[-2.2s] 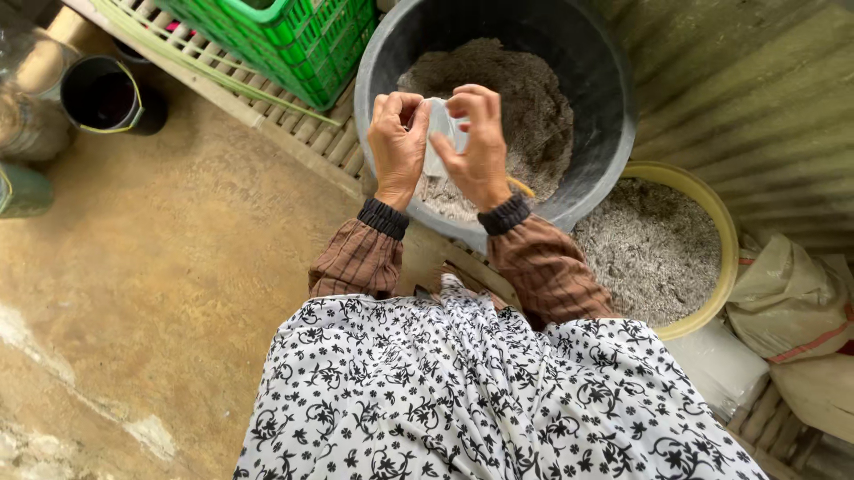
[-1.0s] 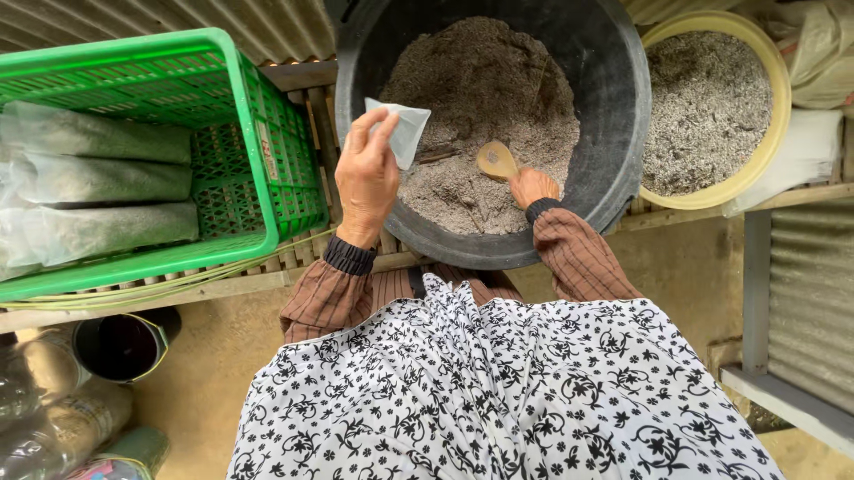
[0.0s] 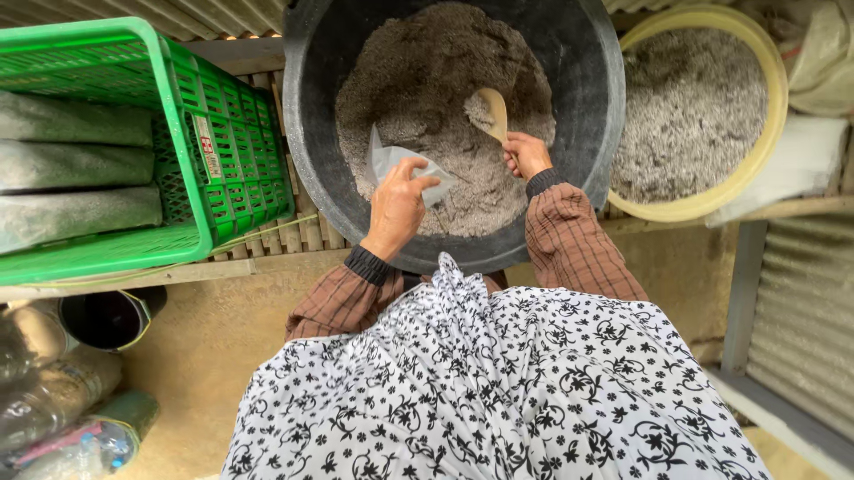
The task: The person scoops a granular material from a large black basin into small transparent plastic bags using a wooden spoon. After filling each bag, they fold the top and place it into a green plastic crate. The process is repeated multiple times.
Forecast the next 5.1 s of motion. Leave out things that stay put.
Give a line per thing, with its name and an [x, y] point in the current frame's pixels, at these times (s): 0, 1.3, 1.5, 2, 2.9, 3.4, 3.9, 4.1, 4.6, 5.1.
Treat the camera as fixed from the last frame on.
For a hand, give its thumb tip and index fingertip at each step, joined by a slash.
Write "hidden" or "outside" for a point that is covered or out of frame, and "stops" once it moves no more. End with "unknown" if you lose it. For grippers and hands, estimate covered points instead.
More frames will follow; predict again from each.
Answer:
small translucent plastic bag: [406, 167] [417, 156] [416, 155] [425, 155] [393, 152] [426, 153] [423, 153] [419, 153] [424, 160] [430, 162]
wooden spoon: [494, 116] [511, 134] [514, 147] [505, 138] [468, 143] [464, 147] [497, 134] [483, 132] [493, 138] [469, 164]
left hand: [415, 192]/[435, 178] [415, 166]/[415, 134] [407, 167]/[406, 135] [418, 164]/[411, 134] [438, 163]/[424, 126] [443, 164]/[425, 127] [432, 169]/[419, 135] [425, 173]/[421, 141] [439, 179]/[426, 145] [446, 179]/[429, 144]
right hand: [507, 143]/[503, 134] [514, 175]/[524, 156] [522, 168]/[528, 164] [512, 157]/[509, 150] [484, 189]/[488, 158] [477, 199]/[483, 162] [508, 162]/[512, 143] [492, 156]/[494, 144] [514, 172]/[507, 156] [481, 208]/[483, 179]

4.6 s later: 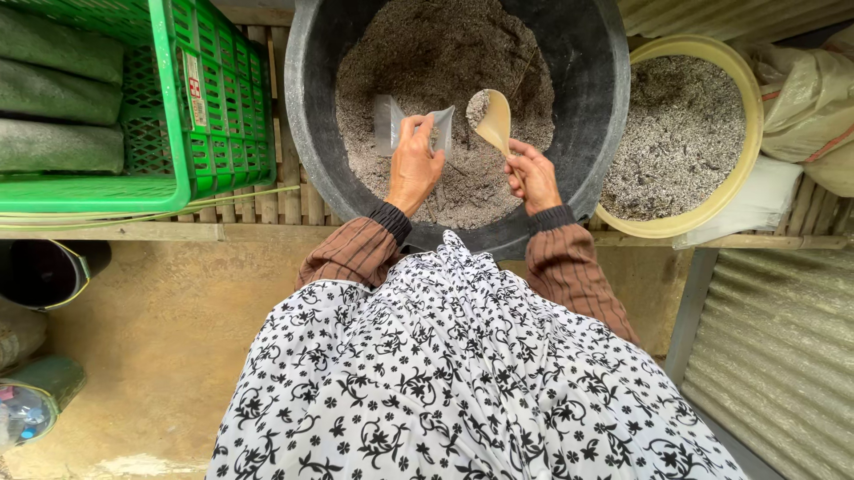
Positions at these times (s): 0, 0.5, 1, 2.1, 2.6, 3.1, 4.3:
small translucent plastic bag: [427, 129] [433, 132] [440, 134] [414, 141] [423, 149] [423, 150] [435, 129]
wooden spoon: [494, 123] [470, 143] [483, 121] [490, 125] [448, 156] [437, 98] [538, 133]
left hand: [439, 152]/[432, 114] [446, 152]/[435, 113] [442, 157]/[439, 120] [413, 146]/[416, 139] [416, 146]/[417, 141] [401, 146]/[404, 142] [413, 133]/[422, 108]
right hand: [512, 158]/[506, 142] [478, 187]/[484, 159] [505, 172]/[513, 143] [512, 161]/[506, 144] [471, 195]/[476, 168] [441, 153]/[456, 124] [522, 161]/[524, 152]

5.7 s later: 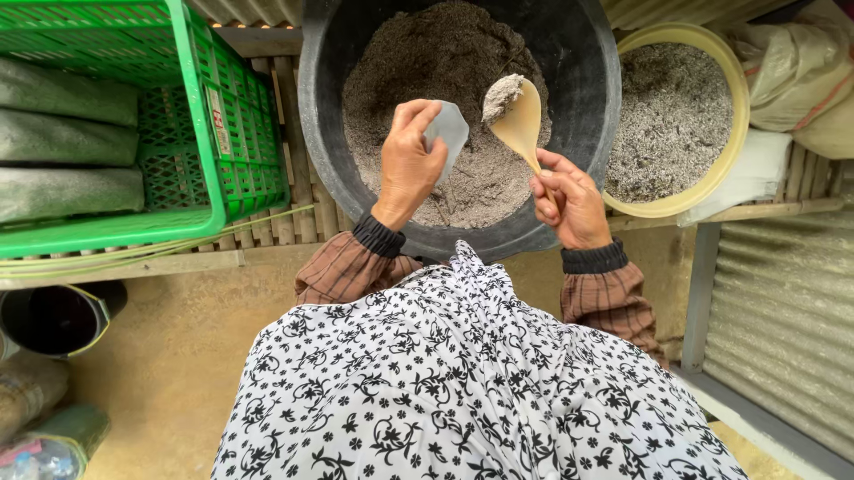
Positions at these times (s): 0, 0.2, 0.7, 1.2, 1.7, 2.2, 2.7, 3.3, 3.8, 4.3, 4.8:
small translucent plastic bag: [447, 133] [436, 129] [420, 129] [404, 123] [403, 116] [446, 111] [449, 111] [430, 120] [406, 119] [432, 122] [450, 118]
wooden spoon: [518, 121] [478, 136] [453, 142] [474, 171] [463, 151] [506, 131] [477, 126] [502, 150] [483, 143] [509, 137] [491, 129]
left hand: [436, 140]/[437, 103] [432, 143]/[433, 101] [408, 142]/[415, 101] [385, 127]/[398, 88] [392, 123]/[397, 81] [434, 124]/[438, 78] [449, 127]/[449, 78] [415, 124]/[420, 83] [394, 123]/[397, 82] [422, 130]/[425, 86] [447, 131]/[447, 84]
right hand: [545, 174]/[533, 153] [506, 185]/[497, 165] [464, 205]/[480, 173] [475, 185]/[480, 185] [468, 171]/[464, 164] [521, 180]/[516, 162] [482, 182]/[495, 151] [504, 172]/[509, 163] [482, 165]/[482, 156] [517, 174]/[514, 160] [495, 180]/[501, 155]

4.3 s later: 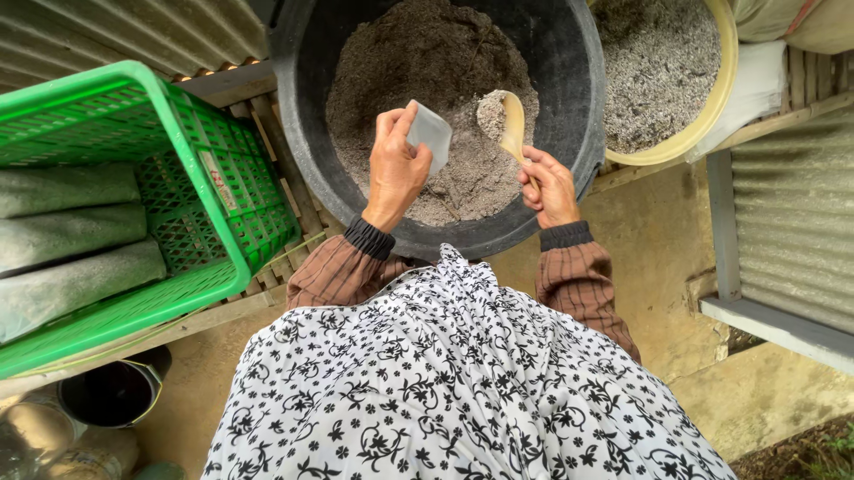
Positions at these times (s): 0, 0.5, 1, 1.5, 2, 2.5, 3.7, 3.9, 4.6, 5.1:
small translucent plastic bag: [428, 135] [445, 126] [448, 132] [434, 132] [406, 141] [407, 141] [417, 130] [414, 127] [424, 129] [434, 122]
wooden spoon: [510, 127] [490, 128] [480, 134] [503, 118] [463, 133] [470, 128] [489, 125] [495, 121] [490, 112] [473, 114]
left hand: [420, 146]/[413, 101] [446, 139]/[434, 93] [449, 143]/[438, 96] [423, 143]/[416, 100] [391, 157]/[393, 117] [398, 157]/[393, 116] [407, 145]/[402, 105] [401, 144]/[402, 116] [418, 146]/[405, 112] [437, 138]/[416, 98]
right hand: [528, 163]/[521, 148] [506, 179]/[506, 151] [494, 190]/[502, 157] [513, 172]/[517, 150] [465, 153]/[466, 146] [493, 162]/[487, 148] [505, 165]/[509, 144] [500, 142]/[507, 129] [520, 143]/[511, 131] [509, 158]/[503, 125]

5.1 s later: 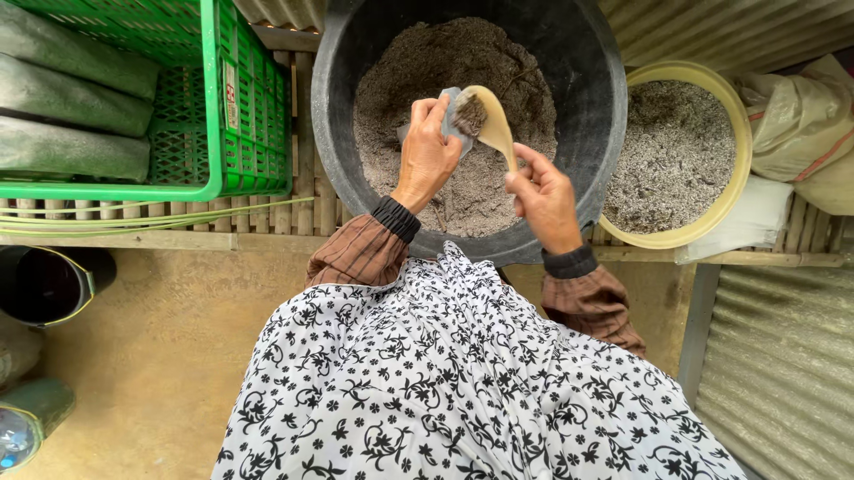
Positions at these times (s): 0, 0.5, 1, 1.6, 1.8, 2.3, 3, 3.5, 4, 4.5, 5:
small translucent plastic bag: [452, 120] [431, 118] [420, 125] [449, 121] [454, 119] [444, 124] [414, 131] [436, 124] [445, 123] [431, 123] [413, 130]
wooden spoon: [491, 124] [507, 108] [470, 129] [518, 112] [501, 113] [467, 123] [485, 124] [509, 116] [479, 128] [502, 110] [480, 91]
left hand: [450, 136]/[444, 91] [423, 134]/[418, 94] [410, 141]/[409, 109] [438, 136]/[434, 96] [445, 136]/[439, 91] [435, 136]/[427, 90] [408, 145]/[401, 115] [430, 142]/[425, 105] [442, 141]/[431, 99] [420, 142]/[414, 103] [403, 146]/[401, 112]
right hand: [510, 176]/[514, 145] [517, 161]/[521, 138] [476, 154]/[476, 144] [543, 160]/[538, 140] [530, 165]/[526, 142] [495, 175]/[501, 138] [487, 146]/[488, 137] [530, 157]/[524, 141] [496, 176]/[501, 144] [512, 149]/[519, 128] [483, 118]/[483, 109]

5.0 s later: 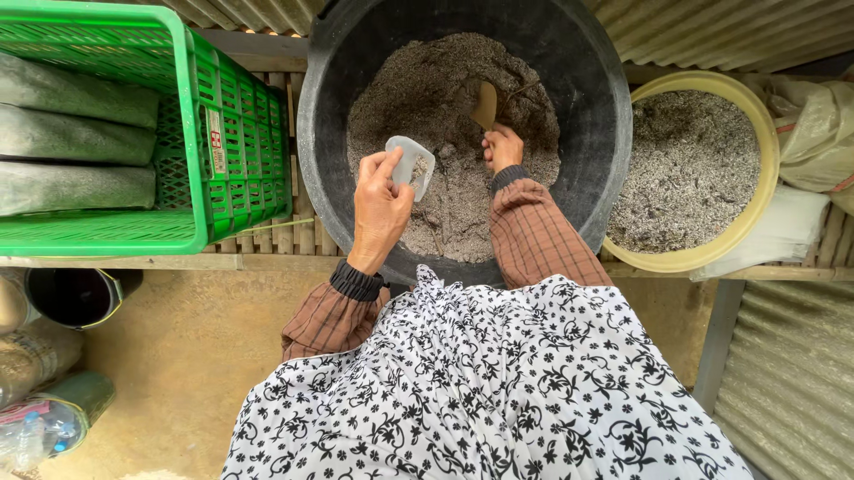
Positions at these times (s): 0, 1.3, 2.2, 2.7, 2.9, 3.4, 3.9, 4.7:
small translucent plastic bag: [411, 167] [420, 158] [421, 159] [448, 152] [448, 153] [447, 156] [432, 170] [425, 166]
wooden spoon: [486, 107] [493, 135] [487, 138] [492, 151] [481, 156] [481, 150] [492, 160] [481, 149]
left hand: [402, 183]/[399, 149] [405, 172]/[402, 136] [412, 176]/[408, 142] [443, 170]/[435, 130] [442, 168]/[432, 127] [435, 168]/[427, 128] [417, 181]/[412, 143] [413, 180]/[405, 145]
right hand: [489, 135]/[489, 124] [511, 177]/[516, 152] [509, 176]/[504, 160] [529, 201]/[521, 176] [504, 205]/[505, 176] [506, 207]/[518, 170] [498, 183]/[503, 171] [491, 173]/[491, 164]

